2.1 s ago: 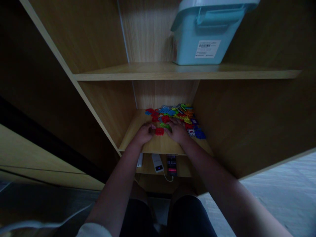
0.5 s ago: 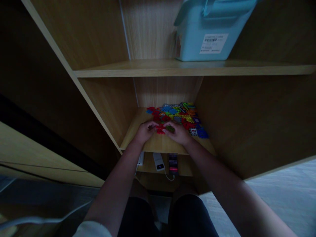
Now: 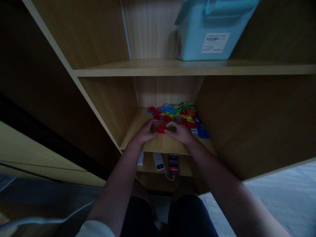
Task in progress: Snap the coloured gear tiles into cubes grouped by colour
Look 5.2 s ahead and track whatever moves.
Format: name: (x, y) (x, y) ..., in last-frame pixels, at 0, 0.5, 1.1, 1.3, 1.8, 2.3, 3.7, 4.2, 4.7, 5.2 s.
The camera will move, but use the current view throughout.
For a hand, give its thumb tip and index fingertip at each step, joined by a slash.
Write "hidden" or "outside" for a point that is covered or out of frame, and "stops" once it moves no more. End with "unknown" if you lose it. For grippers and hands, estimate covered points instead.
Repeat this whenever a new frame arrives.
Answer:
red gear tile: (167, 118) (167, 118) (167, 118) (167, 118) (167, 118) (165, 119) (160, 127) (161, 126) (161, 128) hidden

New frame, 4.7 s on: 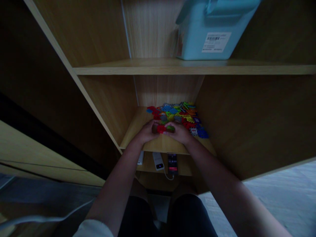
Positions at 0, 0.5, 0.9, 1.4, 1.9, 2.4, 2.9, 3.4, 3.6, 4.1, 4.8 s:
red gear tile: (191, 125) (191, 125) (191, 125) (190, 123) (190, 121) (170, 121) (161, 126) (163, 122) (164, 122) (162, 125) (162, 126)
left hand: (160, 134)/(161, 123) (160, 134)/(161, 123) (161, 135)/(161, 123) (161, 134)/(161, 124) (162, 134)/(161, 123) (161, 126)/(159, 119) (156, 125)/(162, 124) (158, 125)/(160, 118) (161, 126)/(162, 123) (159, 124)/(159, 123) (159, 130)/(158, 120)
right hand: (164, 132)/(165, 128) (164, 132)/(164, 126) (166, 128)/(167, 124) (185, 125)/(189, 119) (186, 122)/(184, 119) (174, 124)/(168, 122) (166, 129)/(164, 125) stops

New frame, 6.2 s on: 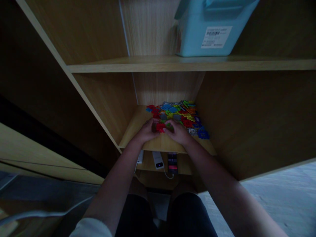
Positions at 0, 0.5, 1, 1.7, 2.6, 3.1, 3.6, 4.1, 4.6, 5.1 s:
red gear tile: (188, 123) (187, 121) (186, 120) (165, 123) (160, 124) (160, 124) (161, 126) stops
left hand: (160, 133)/(160, 122) (159, 129)/(158, 121) (158, 129)/(158, 121) (160, 125)/(159, 119) (157, 124)/(159, 121) (157, 124)/(158, 119) (161, 133)/(159, 120) stops
right hand: (165, 129)/(165, 125) (181, 123)/(187, 121) (180, 122)/(181, 117) (167, 126)/(163, 125) (165, 128)/(164, 124) (164, 129)/(165, 126) stops

